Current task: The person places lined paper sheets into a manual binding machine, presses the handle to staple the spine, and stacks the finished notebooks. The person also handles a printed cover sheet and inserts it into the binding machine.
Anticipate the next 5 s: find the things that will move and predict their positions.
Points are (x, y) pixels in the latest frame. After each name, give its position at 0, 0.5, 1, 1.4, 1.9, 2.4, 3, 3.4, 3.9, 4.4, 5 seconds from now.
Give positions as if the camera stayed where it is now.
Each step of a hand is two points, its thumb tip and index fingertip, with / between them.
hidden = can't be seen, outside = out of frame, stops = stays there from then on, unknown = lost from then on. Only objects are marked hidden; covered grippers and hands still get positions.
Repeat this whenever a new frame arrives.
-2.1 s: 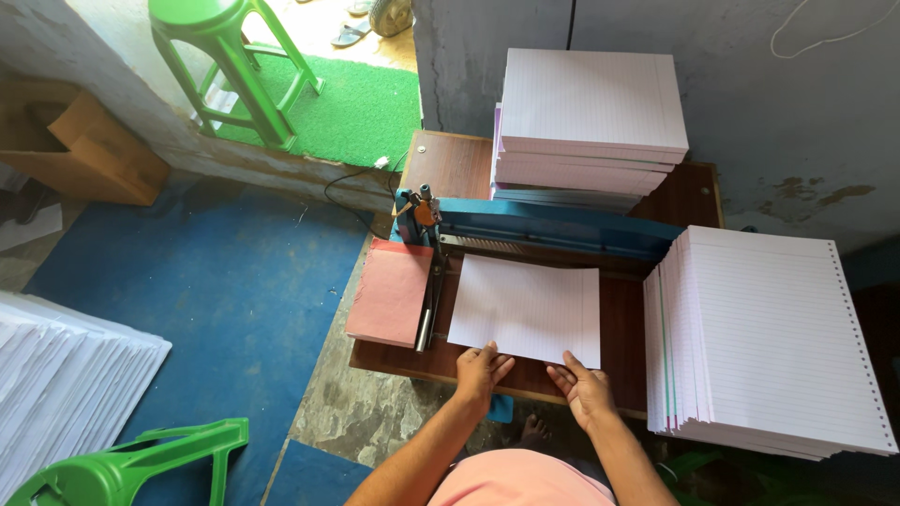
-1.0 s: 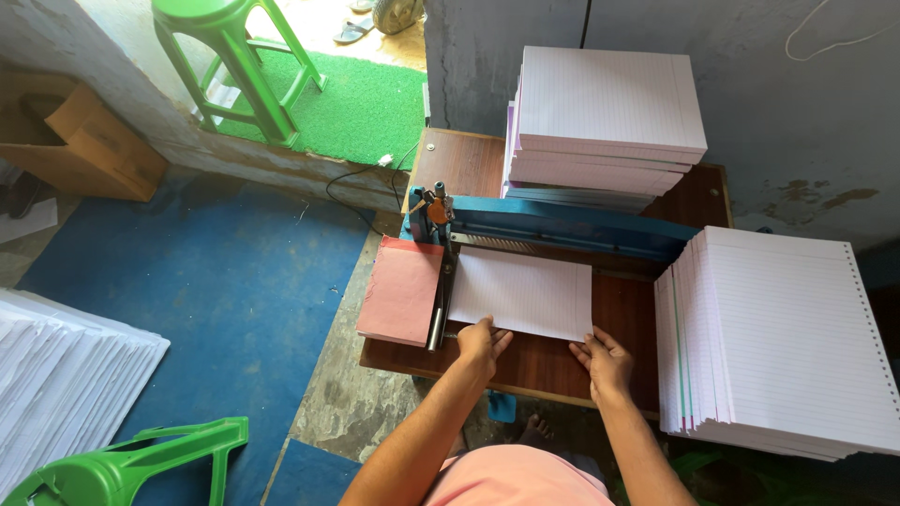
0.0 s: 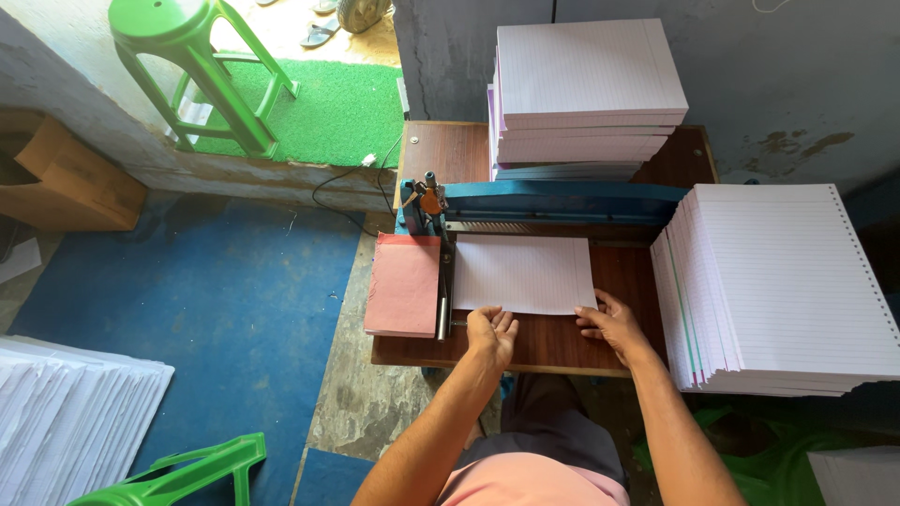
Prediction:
bunch of lined paper sheets: (523, 274) (523, 273) (522, 273) (523, 272) (526, 280) (529, 285) (573, 244) (550, 221) (702, 249) (809, 278) (793, 281)
left hand: (496, 310)/(495, 311) (495, 310)/(500, 307) (489, 310)/(494, 308) (491, 304)/(497, 305) (508, 310)/(516, 325) (543, 325)/(556, 297) (537, 262)/(545, 243) (520, 222)/(522, 212) (658, 226)/(652, 223) (774, 250)/(751, 250) (772, 250)/(742, 234)
right hand: (575, 308)/(592, 289) (576, 308)/(591, 287) (582, 304)/(594, 290) (598, 286)/(593, 291) (599, 308)/(597, 307) (614, 315)/(609, 317) (602, 278)/(589, 265) (625, 249)/(619, 240) (803, 263)/(795, 250) outside (886, 287)/outside

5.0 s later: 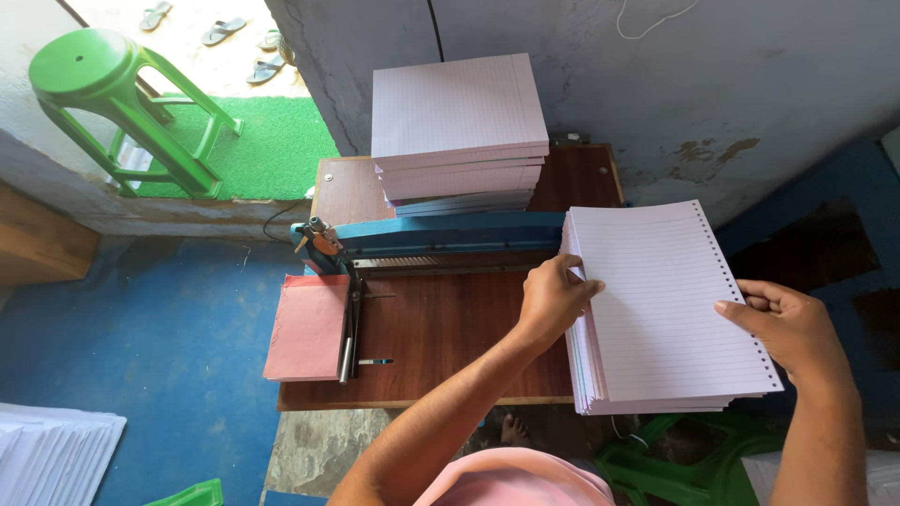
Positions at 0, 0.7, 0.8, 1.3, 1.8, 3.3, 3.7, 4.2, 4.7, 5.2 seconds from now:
bunch of lined paper sheets: (667, 299) (666, 298) (670, 296) (645, 288) stops
left hand: (599, 285)/(582, 268) (636, 281)/(576, 258) (643, 284)/(577, 261) (630, 290)/(584, 251) (507, 277)/(492, 258) (460, 272)/(456, 263) (462, 266)/(459, 259) (466, 221)/(471, 216) (430, 115)/(442, 125) (418, 131)/(431, 140)
right hand: (719, 309)/(738, 290) (739, 269)/(715, 276) (736, 267)/(706, 279) (723, 274)/(735, 274) (596, 204)/(606, 177) (502, 141)/(504, 136) (502, 140)/(504, 135) (506, 129)/(507, 126) (501, 130)/(506, 127) (491, 123)/(494, 130)

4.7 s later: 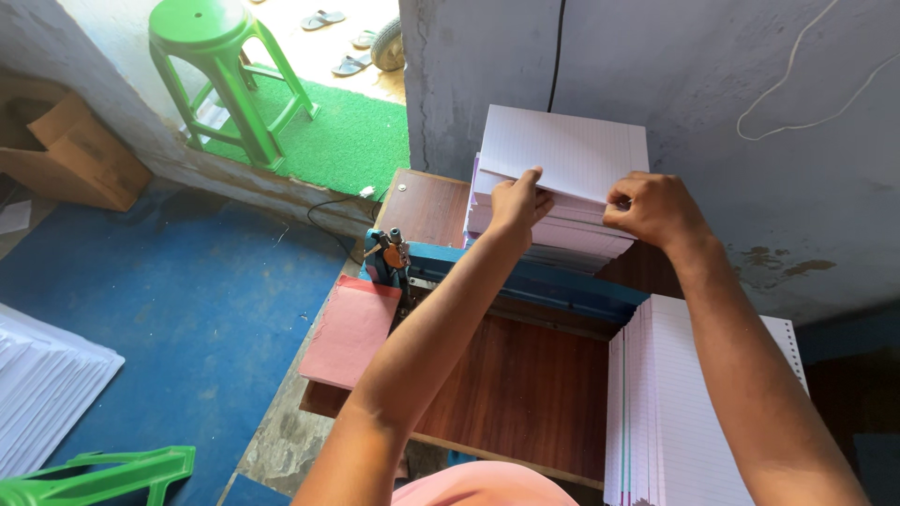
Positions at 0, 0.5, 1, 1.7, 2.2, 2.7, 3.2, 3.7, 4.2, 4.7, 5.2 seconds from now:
bunch of lined paper sheets: (565, 153) (561, 156) (529, 230) (483, 367) (485, 354) (478, 345) (474, 343) (477, 343) (468, 351) stops
left hand: (536, 170)/(541, 181) (519, 182)/(529, 194) (467, 270)/(479, 276) (437, 401)/(445, 414) (443, 381)/(453, 389) (438, 368)/(448, 375) (440, 372)/(442, 375) (443, 370)/(440, 382) (434, 381)/(430, 385) stops
right hand: (608, 205)/(614, 203) (611, 199)/(608, 206) (572, 297)/(569, 295) (526, 424)/(533, 424) (529, 406)/(534, 408) (539, 397)/(545, 385) (534, 395)/(539, 383) (538, 389)/(546, 382) (513, 393)/(523, 382) (506, 396)/(530, 388) (505, 396)/(525, 385)

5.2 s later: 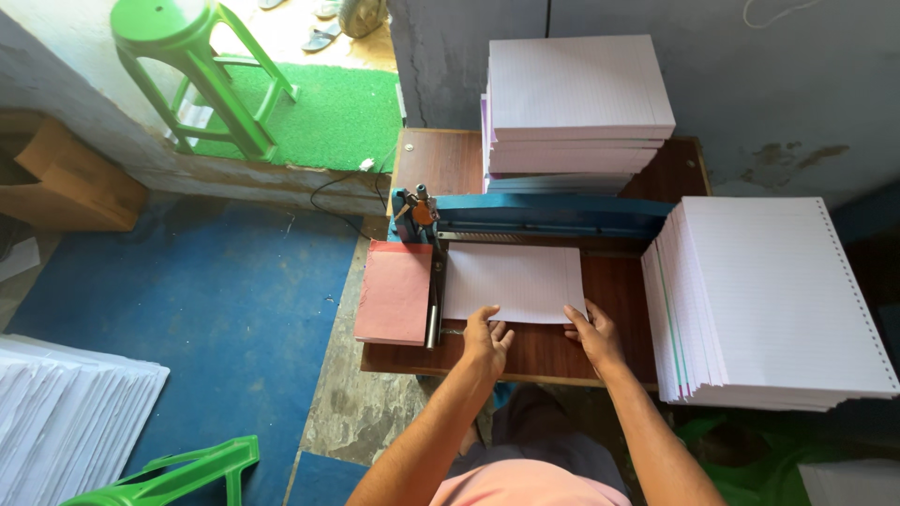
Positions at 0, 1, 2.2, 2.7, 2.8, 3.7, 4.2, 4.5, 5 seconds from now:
bunch of lined paper sheets: (513, 282) (517, 280) (570, 283) (579, 238) (584, 244) (803, 292) stops
left hand: (495, 309)/(485, 317) (483, 313)/(488, 315) (547, 296)/(555, 280) (524, 234)/(531, 233) (526, 234)/(529, 231) (720, 260)/(705, 249) (727, 262)/(706, 244) (727, 270)/(702, 252) (734, 269)/(698, 257)
right hand: (565, 306)/(577, 298) (579, 295)/(575, 299) (648, 293)/(611, 297) (630, 265)/(623, 253) (650, 264)/(644, 252) (864, 290)/(862, 278) (860, 295)/(865, 283) (854, 304)/(872, 293) (850, 302)/(869, 287)

